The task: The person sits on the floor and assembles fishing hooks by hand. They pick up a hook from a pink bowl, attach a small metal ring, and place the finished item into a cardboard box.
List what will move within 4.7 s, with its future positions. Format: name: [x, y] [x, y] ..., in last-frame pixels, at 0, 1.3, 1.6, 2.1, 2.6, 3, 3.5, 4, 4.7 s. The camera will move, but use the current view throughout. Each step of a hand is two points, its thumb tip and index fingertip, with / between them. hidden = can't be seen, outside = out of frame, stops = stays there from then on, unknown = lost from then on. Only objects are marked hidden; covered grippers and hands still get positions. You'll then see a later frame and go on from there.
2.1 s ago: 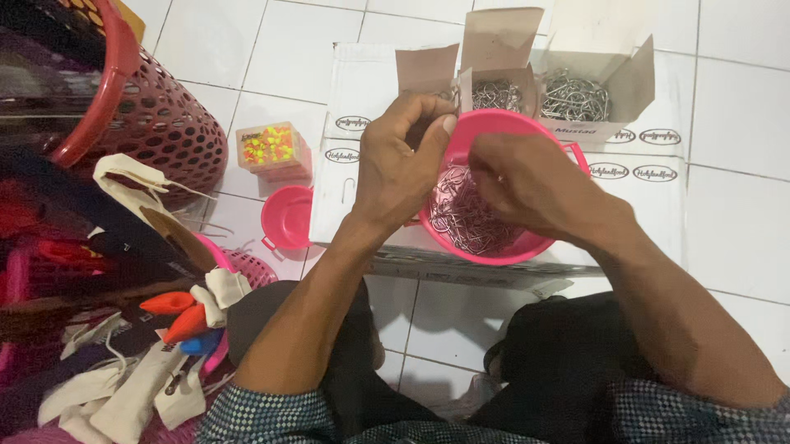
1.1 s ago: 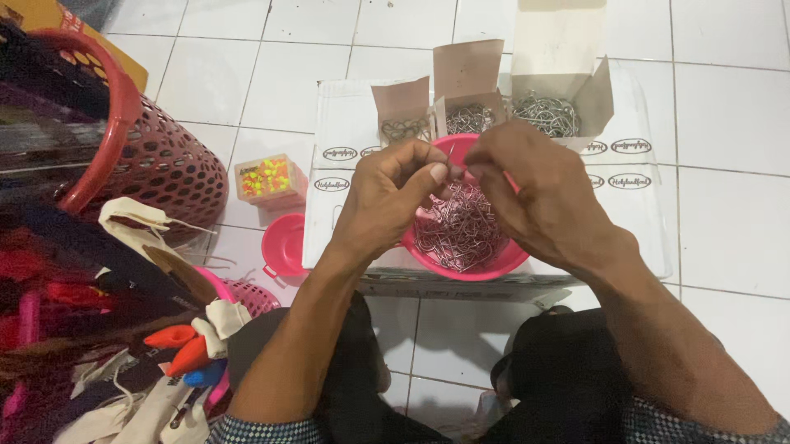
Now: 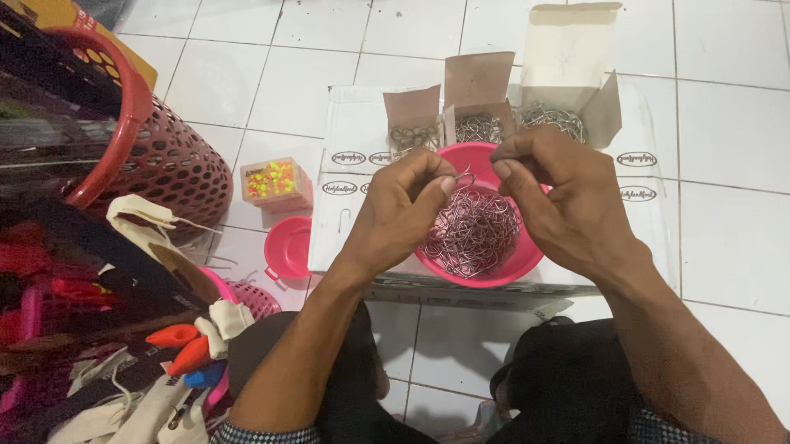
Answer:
silver fishing hook: [464, 176] [465, 184] [465, 184] [464, 182] [465, 183] [460, 179] [458, 172] [404, 135] [354, 118]
silver fishing hook: [492, 164] [476, 181] [477, 181] [476, 184] [472, 192] [465, 190] [455, 189] [482, 178] [417, 134]
left hand: [452, 178]/[452, 191] [451, 187]/[451, 200] [453, 186]/[452, 198] [450, 187]/[453, 196] [451, 187]/[451, 196] [447, 181]/[449, 193] [444, 178]/[447, 187] [390, 146]/[398, 147] [345, 133]/[350, 135]
right hand: [504, 163]/[497, 163] [493, 177]/[489, 177] [491, 179]/[488, 176] [490, 189]/[484, 185] [491, 200]/[479, 196] [488, 197]/[476, 191] [470, 198]/[453, 190] [486, 182]/[486, 166] [431, 134]/[420, 134]

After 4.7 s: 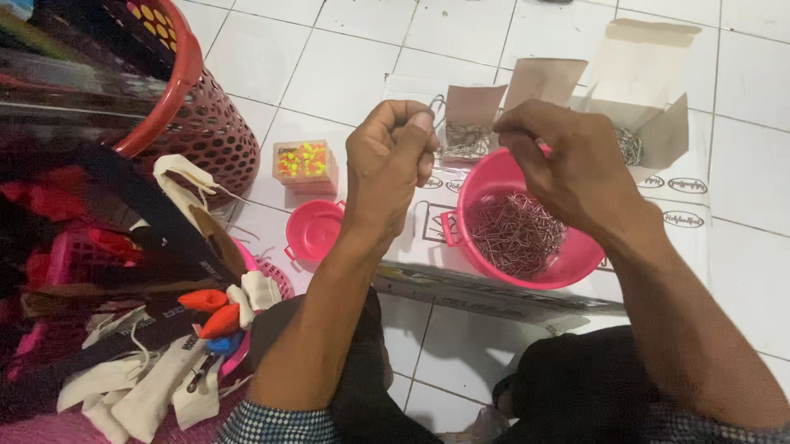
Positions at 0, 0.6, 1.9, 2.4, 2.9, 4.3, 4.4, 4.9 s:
silver fishing hook: [437, 105] [445, 104] [495, 146] [481, 137] [485, 134] [491, 141] stops
silver fishing hook: [494, 130] [471, 107] [522, 128] hidden hidden hidden hidden hidden
left hand: [425, 118]/[428, 121] [434, 114]/[436, 118] [493, 147]/[495, 152] [471, 135]/[476, 140] [476, 135]/[479, 138] [483, 143]/[487, 147] stops
right hand: [510, 131]/[496, 130] [486, 99]/[478, 106] [532, 136]/[529, 150] [574, 110]/[567, 115] [537, 199]/[526, 213] [497, 216]/[496, 218] [495, 214]/[496, 215] [514, 200]/[503, 199]

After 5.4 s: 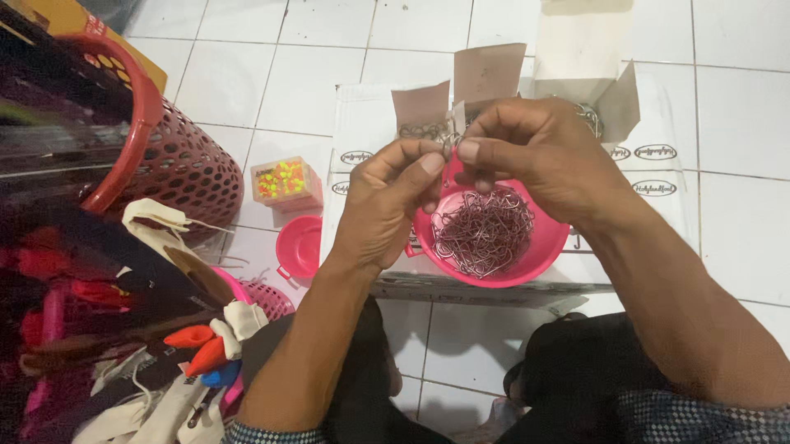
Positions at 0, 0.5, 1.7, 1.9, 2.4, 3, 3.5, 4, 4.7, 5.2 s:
silver fishing hook: [447, 150] [433, 146] [439, 156] [440, 156] [449, 161] [454, 166] [455, 166] [441, 161] stops
silver fishing hook: [457, 143] [504, 92] hidden hidden hidden hidden hidden hidden hidden hidden
silver fishing hook: hidden hidden hidden hidden [473, 178] [462, 153] [461, 157] [511, 94] hidden hidden
left hand: [436, 161]/[438, 153] [420, 154]/[425, 153] [430, 164]/[434, 163] [429, 163]/[433, 161] [439, 167]/[444, 172] [448, 175]/[450, 181] [449, 179]/[452, 175] [433, 168]/[440, 170] [429, 161]/[434, 163] [429, 166]/[433, 164]
right hand: [458, 149]/[469, 160] [513, 93]/[511, 101] [472, 215]/[469, 213] [467, 207]/[468, 207] [478, 178]/[471, 172] [475, 151]/[468, 146] [472, 159]/[460, 154] [529, 94]/[517, 99] [490, 177]/[494, 194] [478, 203]/[474, 203]

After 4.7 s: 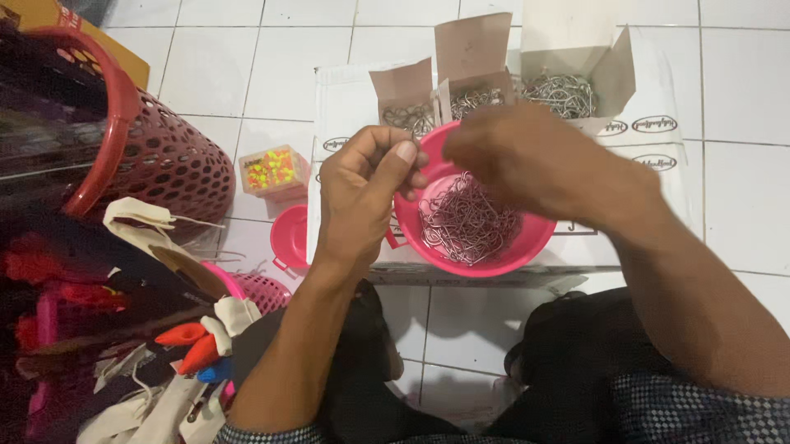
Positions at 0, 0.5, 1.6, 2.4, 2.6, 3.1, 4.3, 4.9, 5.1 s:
silver fishing hook: [418, 141] [418, 143] [424, 139] [429, 149] [430, 148] [434, 149] [424, 142] stops
silver fishing hook: hidden hidden [457, 163] [436, 155] [441, 162] [443, 142] hidden hidden hidden
left hand: [408, 146]/[414, 148] [408, 151]/[414, 148] [418, 151]/[423, 148] [422, 160]/[428, 161] [422, 157]/[428, 157] [428, 161]/[433, 164] [416, 153]/[421, 151] [408, 148]/[416, 147] [407, 148]/[415, 147]
right hand: [477, 159]/[482, 177] [469, 186]/[466, 186] [461, 162]/[455, 167] [451, 165]/[433, 149] [454, 172]/[440, 153] [456, 140]/[451, 144] [477, 115]/[490, 135] [460, 205]/[463, 215] [474, 188]/[471, 206]

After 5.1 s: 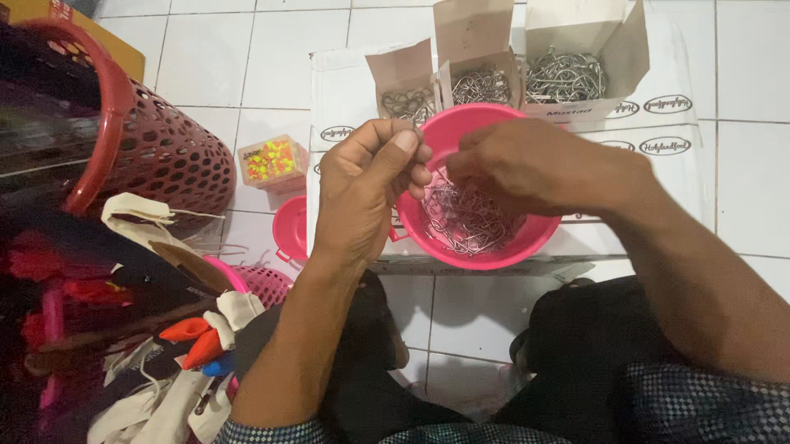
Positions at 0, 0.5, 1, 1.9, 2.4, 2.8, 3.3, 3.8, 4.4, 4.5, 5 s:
silver fishing hook: [448, 180] [470, 162] [437, 153] [437, 130] [439, 120] [506, 50] hidden hidden hidden hidden hidden
left hand: [407, 137]/[416, 135] [425, 143]/[431, 146] [414, 138]/[421, 139] [417, 138]/[422, 137] [421, 141]/[425, 138] [415, 138]/[420, 133] [410, 133]/[414, 134] [413, 134]/[418, 132] [411, 134]/[416, 132] [412, 135]/[417, 134] [425, 141]/[432, 141]
right hand: [479, 176]/[475, 195] [482, 154]/[483, 159] [459, 162]/[450, 151] [463, 127]/[435, 128] [445, 122]/[442, 129] [519, 42]/[512, 47] [459, 127]/[467, 141] [462, 189]/[468, 193] [465, 156]/[451, 165] [467, 160]/[475, 154] [444, 153]/[435, 148]

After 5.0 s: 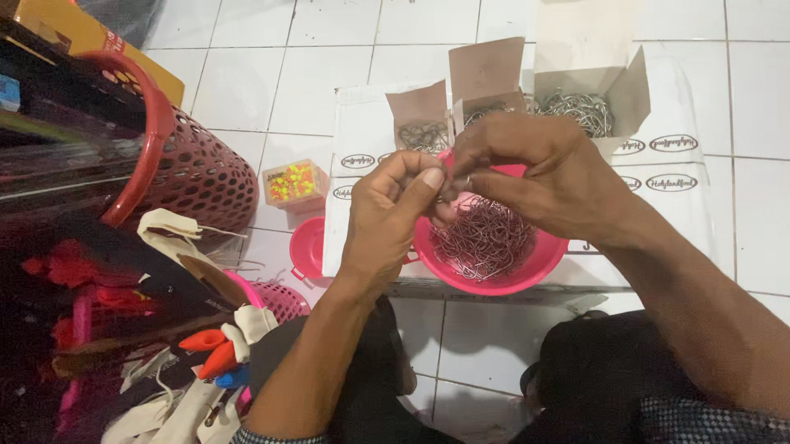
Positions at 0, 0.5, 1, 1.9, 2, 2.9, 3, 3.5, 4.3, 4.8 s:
silver fishing hook: [463, 183] [444, 170] [451, 152] [457, 152] [452, 150] [505, 90] hidden hidden hidden hidden
silver fishing hook: hidden hidden hidden hidden hidden hidden hidden hidden [470, 198] [466, 181]
left hand: [437, 173]/[443, 173] [429, 167]/[432, 167] [434, 169]/[446, 168] [440, 175]/[446, 172] [434, 173]/[436, 170] [426, 166]/[429, 164] [425, 165]/[428, 163] [425, 165]/[430, 165] [428, 165]/[432, 165] [443, 179]/[452, 186]
right hand: [453, 185]/[445, 181] [449, 173]/[457, 194] [461, 151]/[456, 155] [465, 148]/[459, 159] [465, 148]/[458, 156] [518, 89]/[517, 102] [497, 143]/[495, 156] [447, 226]/[451, 220] [484, 200]/[501, 211] [477, 185]/[477, 184]

